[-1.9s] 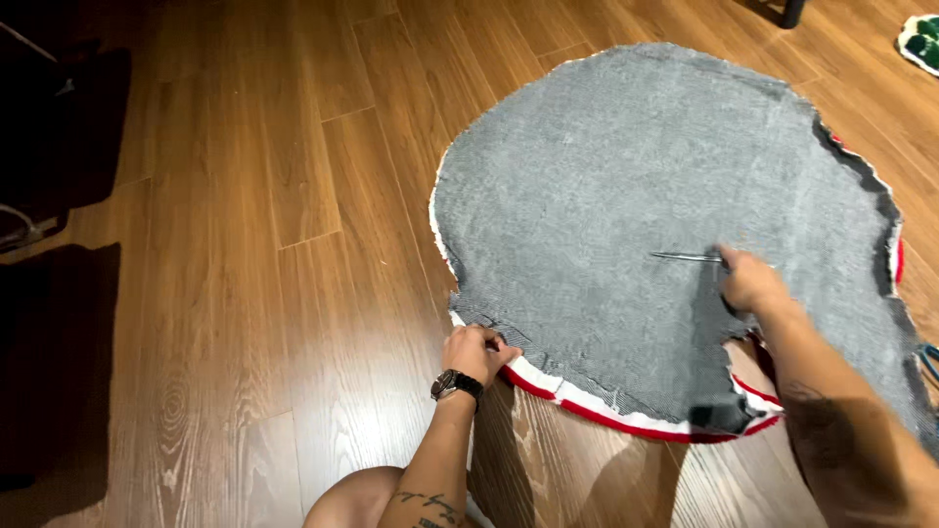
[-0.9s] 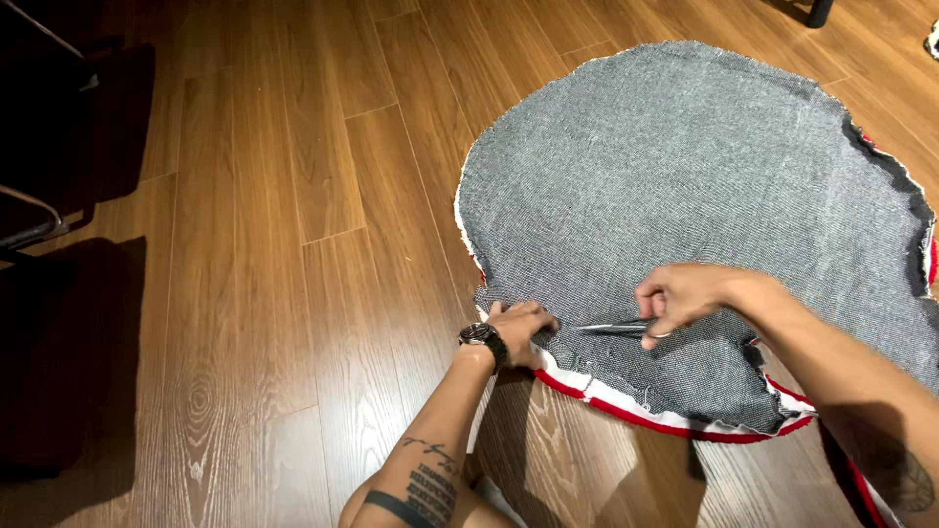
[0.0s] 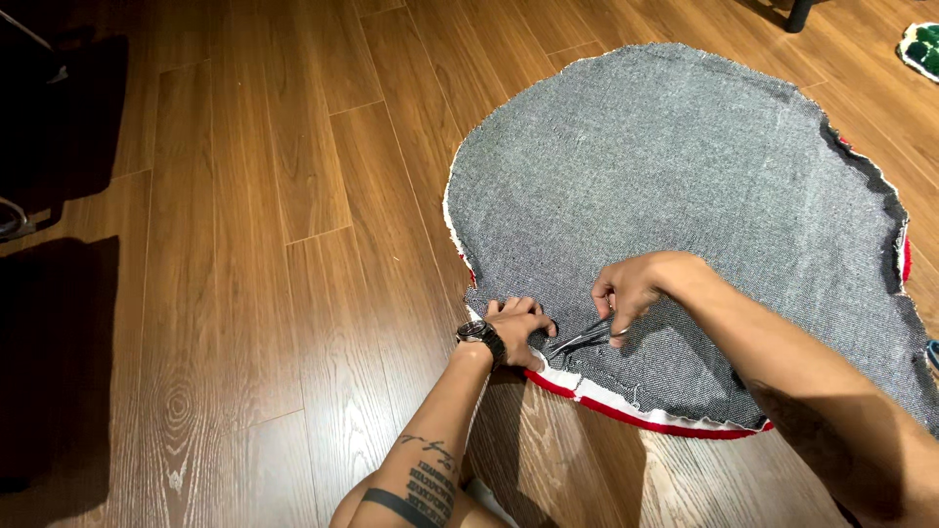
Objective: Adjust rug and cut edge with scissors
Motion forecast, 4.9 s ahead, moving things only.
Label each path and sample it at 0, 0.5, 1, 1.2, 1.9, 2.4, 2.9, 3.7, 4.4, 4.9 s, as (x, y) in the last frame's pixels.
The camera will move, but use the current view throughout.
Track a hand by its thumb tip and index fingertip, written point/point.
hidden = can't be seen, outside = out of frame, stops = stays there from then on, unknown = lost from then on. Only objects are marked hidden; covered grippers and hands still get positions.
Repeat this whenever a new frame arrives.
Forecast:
grey-backed rug with red and white edge: (679, 243) (680, 243) (688, 257) stops
small metal scissors: (582, 337) (584, 344) (598, 388) (606, 411) (573, 447) (565, 429) (551, 433) (532, 447) (532, 442) (534, 438)
left hand: (541, 371)/(549, 337) (536, 372)/(547, 338) (524, 387)/(526, 373) (521, 410)/(515, 390) (528, 347)/(523, 366) (528, 350)/(520, 361) (531, 363)/(518, 366) (525, 365)/(514, 363) (525, 363)/(514, 364) (525, 373)/(511, 365)
right hand: (616, 351)/(609, 321) (614, 354)/(610, 326) (628, 393)/(619, 357) (637, 416)/(632, 378) (572, 422)/(564, 469) (568, 387)/(553, 436) (545, 394)/(538, 429) (516, 405)/(511, 436) stops

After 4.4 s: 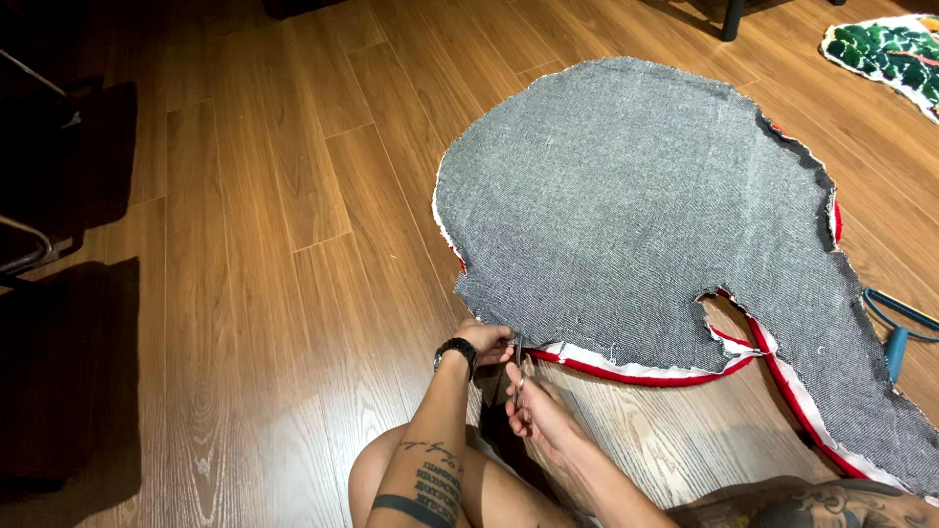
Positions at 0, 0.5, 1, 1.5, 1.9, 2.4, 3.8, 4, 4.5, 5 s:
small metal scissors: (519, 367) (520, 364) (522, 365) (520, 365) (518, 369) (518, 367) (531, 360) (549, 358) (566, 321) (548, 311)
left hand: (516, 334)/(506, 336) (516, 341)/(504, 336) (514, 338)/(506, 338) (515, 335)/(512, 336) (516, 337)/(510, 335) (515, 337)/(507, 335) (501, 304)/(510, 311) (502, 328)/(514, 296) (516, 331)/(515, 310) (522, 328)/(519, 311)
right hand: (508, 364)/(509, 392) (510, 362)/(512, 388) (511, 363)/(509, 389) (506, 362)/(509, 385) (502, 377)/(511, 387) (505, 366)/(509, 383) (534, 359)/(526, 384) (549, 370)/(547, 388) (589, 332)/(601, 314) (564, 319)/(572, 304)

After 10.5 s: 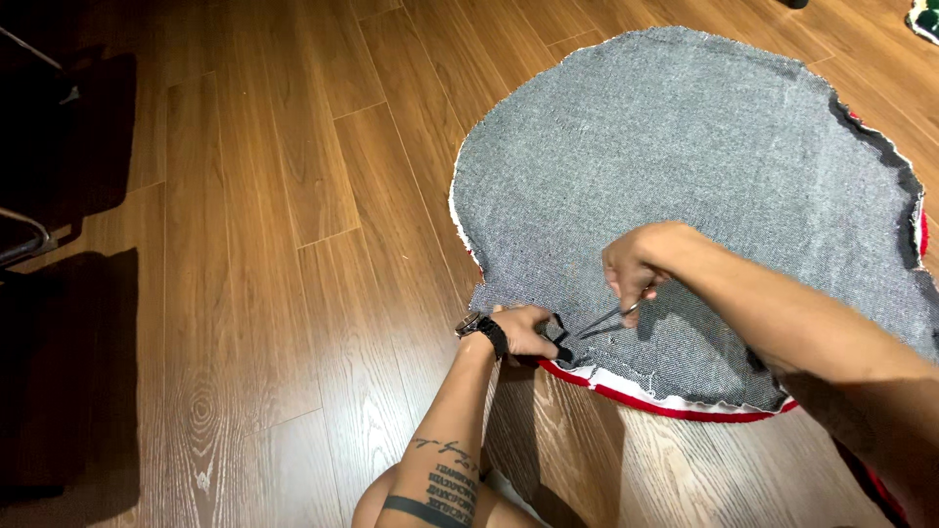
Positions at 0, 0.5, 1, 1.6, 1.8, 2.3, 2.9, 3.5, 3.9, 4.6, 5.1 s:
small metal scissors: (605, 321) (620, 338) (598, 340) (582, 346) (580, 350) (573, 350) (570, 354) (567, 354) (564, 350) (639, 282) (579, 295)
left hand: (555, 354)/(554, 323) (567, 377)/(568, 354) (573, 377)/(568, 357) (571, 379)/(568, 357) (571, 378)/(566, 357) (566, 383)/(566, 362) (567, 384)/(564, 363) (567, 387)/(564, 356) (568, 385)/(564, 363) (557, 329)/(548, 306) (488, 364)/(505, 318)
right hand: (631, 326)/(636, 305) (658, 336)/(638, 316) (624, 304)/(616, 308) (590, 312)/(595, 320) (585, 319)/(592, 326) (581, 329)/(594, 329) (580, 341)/(593, 333) (579, 323)/(588, 324) (589, 313)/(594, 319) (663, 309)/(666, 303) (576, 333)/(592, 321)

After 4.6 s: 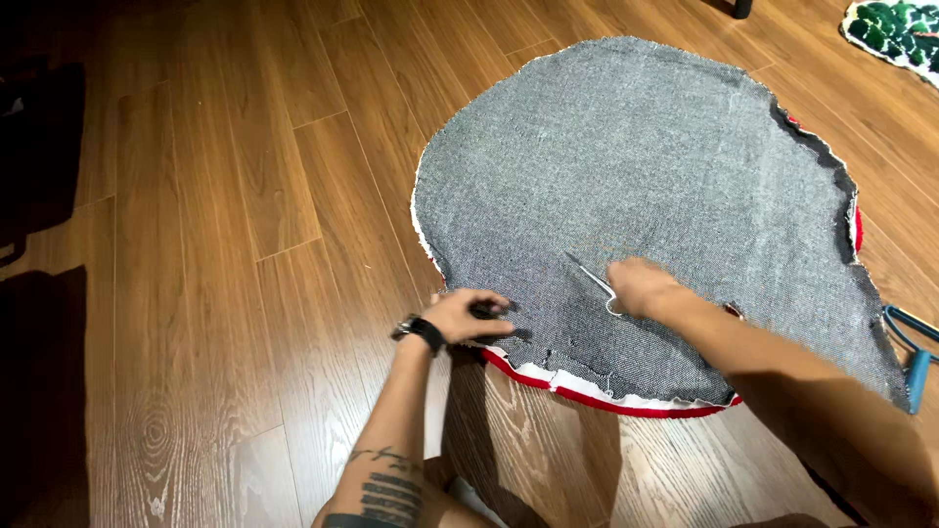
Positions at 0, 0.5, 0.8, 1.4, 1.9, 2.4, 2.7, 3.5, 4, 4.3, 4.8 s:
grey-backed rug with red and white edge: (643, 232) (646, 237) (645, 235) (645, 234) (644, 234) (642, 233) (646, 235) (537, 221) (589, 222) (589, 226) (595, 226)
small metal scissors: (596, 280) (536, 295) (489, 326) (493, 322) (491, 333) (593, 329) (651, 360) (610, 309) (711, 311) (698, 378) (679, 386)
left hand: (513, 330)/(506, 307) (451, 367)/(468, 321) (462, 346)/(471, 322) (484, 334)/(477, 320) (487, 333)/(477, 315) (465, 276)/(472, 267) (495, 275)/(491, 252) (438, 340)/(439, 319) (573, 446)/(570, 368) (614, 428)/(616, 387) (628, 429)/(623, 404)
right hand: (618, 306)/(621, 300) (534, 333)/(551, 320) (486, 355)/(508, 330) (496, 336)/(511, 328) (490, 341)/(501, 337) (578, 310)/(573, 329) (640, 336)/(650, 368) (599, 288)/(609, 306) (691, 286)/(704, 315) (660, 393)/(680, 388) (659, 407)/(666, 409)

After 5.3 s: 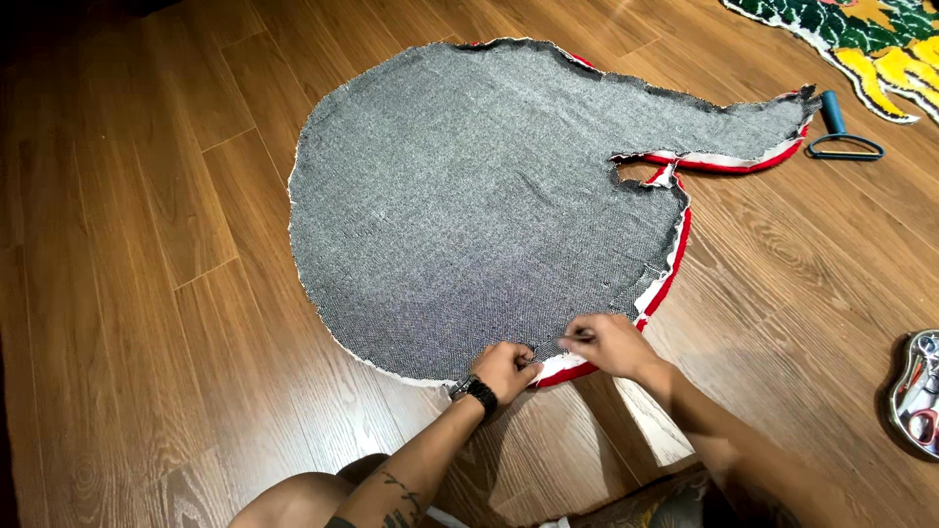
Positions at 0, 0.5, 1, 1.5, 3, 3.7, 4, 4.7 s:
small metal scissors: (581, 337) (579, 428) (564, 449) (564, 439) (561, 444) (558, 435) (560, 434) (565, 430)
left hand: (540, 372)/(533, 364) (547, 360)/(537, 369) (547, 360)/(537, 361) (545, 360)/(538, 350) (533, 365)/(529, 372) (530, 371)/(531, 369) (531, 396)/(538, 381) (535, 373)/(534, 374)
right hand: (559, 351)/(561, 348) (584, 396)/(559, 369) (569, 420)/(548, 380) (573, 414)/(558, 372) (574, 417)/(546, 380) (575, 416)/(544, 376) (576, 417)/(547, 377) (582, 416)/(560, 376)

